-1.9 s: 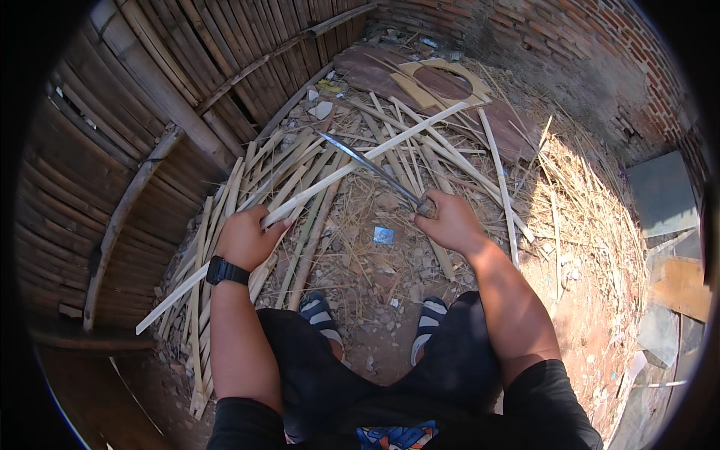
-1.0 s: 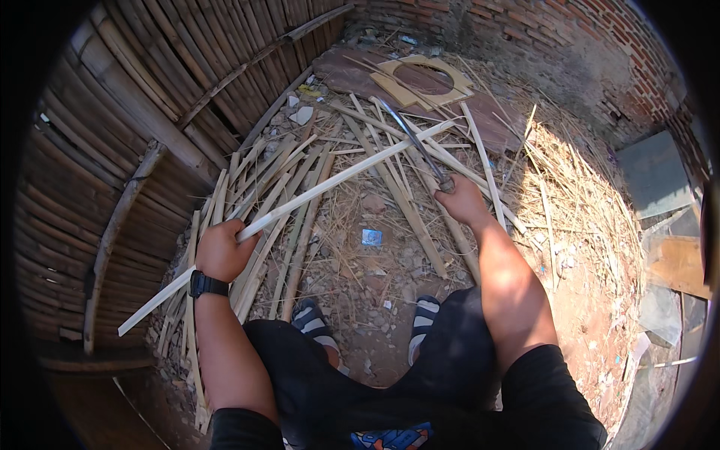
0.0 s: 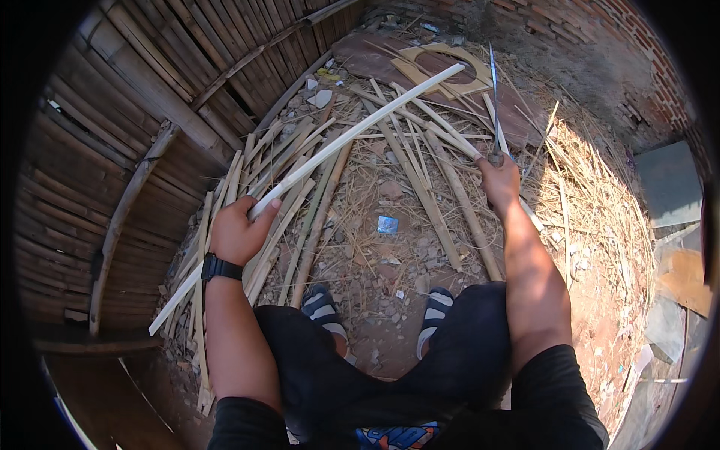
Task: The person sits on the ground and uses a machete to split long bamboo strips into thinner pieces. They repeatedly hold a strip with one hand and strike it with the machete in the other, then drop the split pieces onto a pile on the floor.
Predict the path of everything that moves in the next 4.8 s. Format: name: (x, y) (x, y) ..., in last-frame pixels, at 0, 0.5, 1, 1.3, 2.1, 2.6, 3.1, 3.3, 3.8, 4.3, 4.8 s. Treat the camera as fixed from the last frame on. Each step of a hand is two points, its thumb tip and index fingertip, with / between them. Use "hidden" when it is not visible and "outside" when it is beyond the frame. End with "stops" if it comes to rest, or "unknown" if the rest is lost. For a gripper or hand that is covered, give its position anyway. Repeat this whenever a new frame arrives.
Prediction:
long pale bamboo strip: (296, 177) (314, 181) (321, 190) (325, 199) (322, 189) (321, 185) (321, 192) (329, 196) (324, 194) (312, 190) (306, 180)
machete: (496, 110) (344, 169) (394, 129) (348, 186) (371, 154) (354, 162) (340, 179) (404, 134) (424, 126) (433, 122) (425, 118)
left hand: (278, 203)/(257, 214) (306, 197)/(282, 200) (317, 204)/(291, 211) (322, 209)/(294, 215) (320, 220)/(291, 221) (323, 212)/(296, 214) (324, 212)/(299, 213) (328, 213)/(302, 216) (319, 208)/(291, 213) (305, 205)/(279, 213) (296, 200)/(274, 210)
right hand: (475, 159)/(483, 159) (395, 209)/(404, 194) (407, 195)/(415, 185) (401, 215)/(407, 195) (408, 206)/(415, 194) (401, 207)/(408, 195) (401, 212)/(404, 200) (419, 192)/(423, 184) (428, 189)/(435, 185) (434, 183)/(444, 185) (441, 183)/(455, 171)

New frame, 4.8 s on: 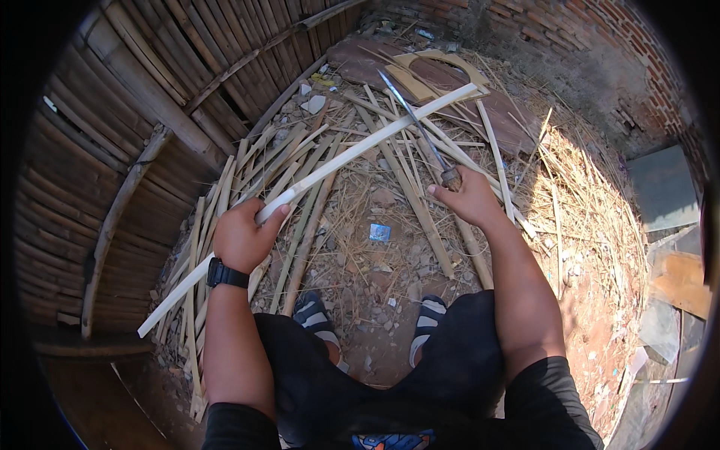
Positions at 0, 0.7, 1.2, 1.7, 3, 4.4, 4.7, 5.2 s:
long pale bamboo strip: (297, 188) (297, 179) (318, 186) (302, 183) (306, 191) (319, 207) (314, 206) (308, 188)
machete: (419, 125) (354, 165) (351, 175) (365, 149) (381, 143) (389, 145) (414, 129) (371, 137)
left hand: (288, 208)/(265, 218) (286, 203)/(258, 202) (307, 206)/(277, 201) (293, 203)/(265, 203) (300, 211)/(272, 214) (317, 233)/(288, 229) (313, 236)/(286, 231) (302, 228)/(276, 226)
right hand: (434, 191)/(448, 179) (412, 208)/(419, 189) (403, 219)/(403, 199) (402, 207)/(408, 194) (413, 200)/(416, 182) (420, 198)/(425, 185) (425, 194)/(432, 185) (408, 198)/(416, 185)

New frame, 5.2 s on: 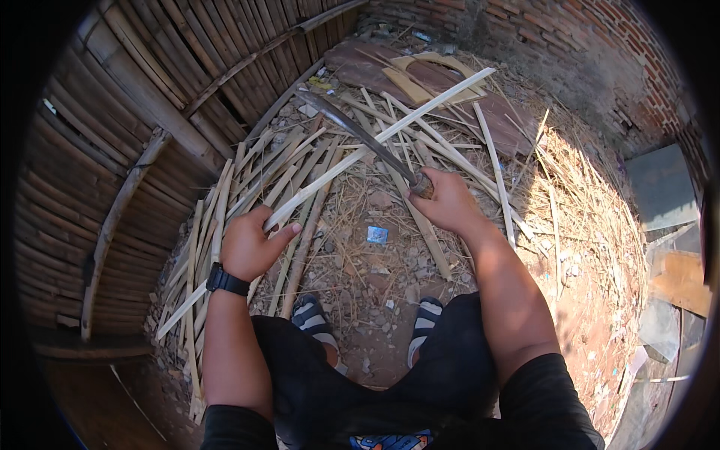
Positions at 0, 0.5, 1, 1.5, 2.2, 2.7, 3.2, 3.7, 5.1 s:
long pale bamboo strip: (307, 191) (307, 195) (313, 204) (309, 205) (311, 207) (307, 211) (306, 204) (311, 192) (327, 215)
machete: (369, 141) (400, 130) (394, 135) (401, 138) (341, 195) (343, 194) (347, 171) (398, 132) (336, 198)
left hand: (300, 230)/(275, 229) (305, 228)/(276, 229) (307, 234)/(279, 234) (306, 232)/(278, 230) (309, 233)/(281, 232) (305, 233)/(279, 231) (305, 235)/(277, 233) (310, 231)/(280, 232) (325, 237)/(296, 234)
right hand: (405, 201)/(413, 188) (416, 198)/(420, 183) (415, 198)/(418, 181) (417, 197)/(424, 184) (402, 218)/(407, 201) (405, 221)/(405, 201) (404, 207)/(406, 189) (414, 198)/(417, 188) (388, 230)/(390, 213)

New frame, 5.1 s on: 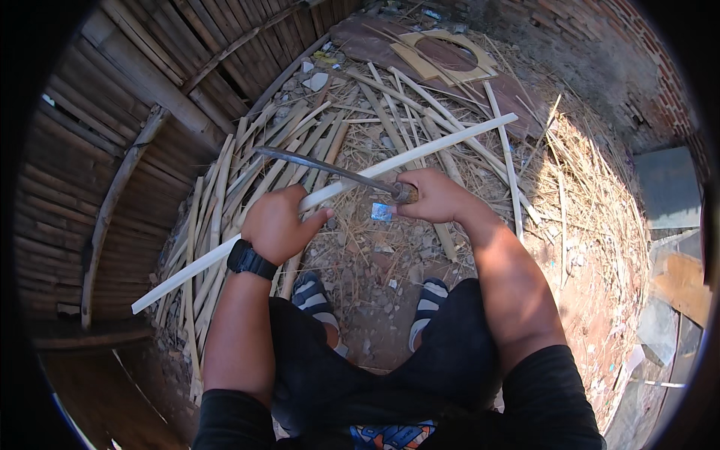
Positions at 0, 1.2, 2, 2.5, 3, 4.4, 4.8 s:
long pale bamboo strip: (331, 190) (320, 186) (306, 173) (310, 173) (314, 176) (314, 191) (298, 185)
machete: (341, 172) (372, 154) (343, 165) (408, 113) (432, 107) (449, 126) (444, 112)
left hand: (328, 213)/(298, 210) (314, 211)/(287, 209) (304, 201)/(276, 201) (305, 203)/(276, 201) (310, 203)/(274, 202) (307, 212)/(276, 213) (294, 209)/(265, 212)
right hand: (395, 207)/(397, 190) (415, 198)/(427, 185) (405, 195)/(414, 175) (419, 181)/(424, 170) (436, 171)/(441, 163) (451, 179)/(457, 177) (452, 178)/(457, 171)

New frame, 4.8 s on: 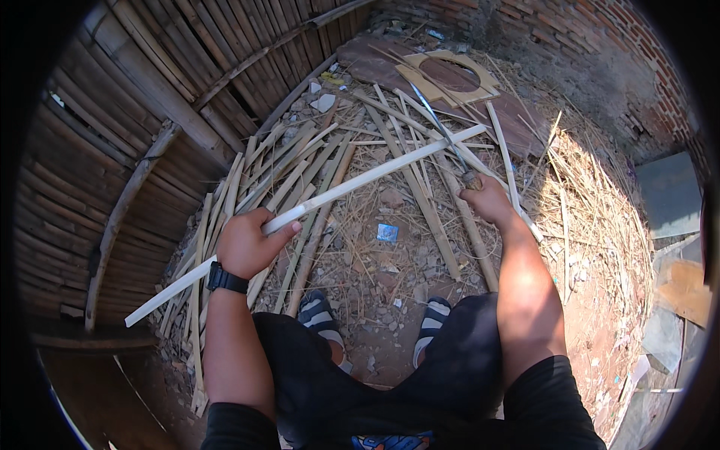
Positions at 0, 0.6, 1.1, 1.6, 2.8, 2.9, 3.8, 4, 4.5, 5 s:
long pale bamboo strip: (306, 207) (312, 202) (307, 197) (306, 201) (312, 191) (315, 191) (328, 194) (320, 200) (325, 196) (322, 187)
machete: (446, 134) (435, 133) (388, 159) (396, 160) (370, 174) (379, 170) (383, 162) (427, 134) (398, 145) (371, 158)
left hand: (301, 230)/(273, 232) (310, 225)/(280, 226) (306, 221)/(274, 223) (300, 225)/(271, 228) (316, 234)/(284, 230) (318, 235)/(286, 231) (326, 236)/(293, 231) (318, 236)/(287, 230) (316, 221)/(287, 222) (320, 216)/(286, 212)
right hand: (453, 198)/(459, 191) (450, 197)/(456, 190) (441, 201)/(447, 187) (448, 196)/(452, 181) (422, 212)/(427, 199) (424, 213)/(426, 198) (426, 213)/(429, 197) (440, 200)/(446, 189) (426, 206)/(431, 191) (422, 211)/(426, 200)

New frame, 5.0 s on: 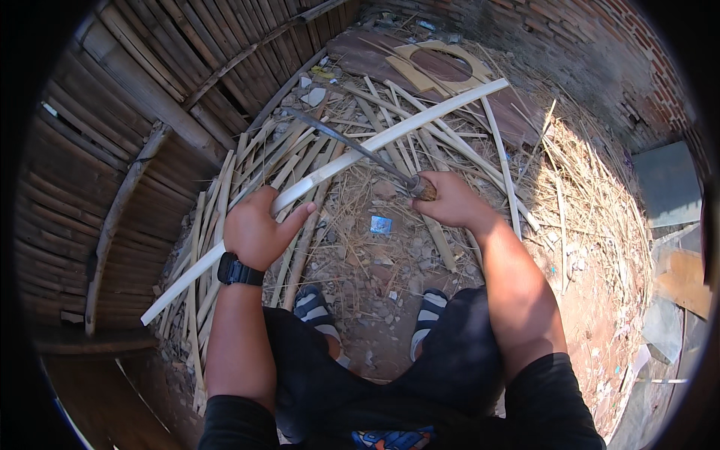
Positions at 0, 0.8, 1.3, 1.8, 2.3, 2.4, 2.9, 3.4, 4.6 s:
long pale bamboo strip: (312, 180) (302, 178) (297, 180) (299, 179) (297, 176) (301, 176) (305, 177) (296, 183) (311, 183)
machete: (362, 150) (342, 166) (347, 166) (384, 134) (374, 135) (349, 160) (372, 147) (386, 143) (320, 185)
left hand: (310, 208)/(276, 206) (293, 199)/(268, 200) (288, 200)/(262, 202) (290, 202)/(264, 204) (287, 201)/(261, 201) (288, 200)/(262, 200) (290, 201)/(265, 199) (283, 201)/(260, 200) (305, 201)/(280, 198)
right hand: (414, 202)/(419, 190) (410, 200)/(415, 184) (413, 203)/(414, 182) (425, 193)/(429, 175) (420, 193)/(426, 176) (412, 200)/(417, 181) (411, 204)/(412, 187) (415, 201)/(418, 191) (399, 213)/(397, 195)

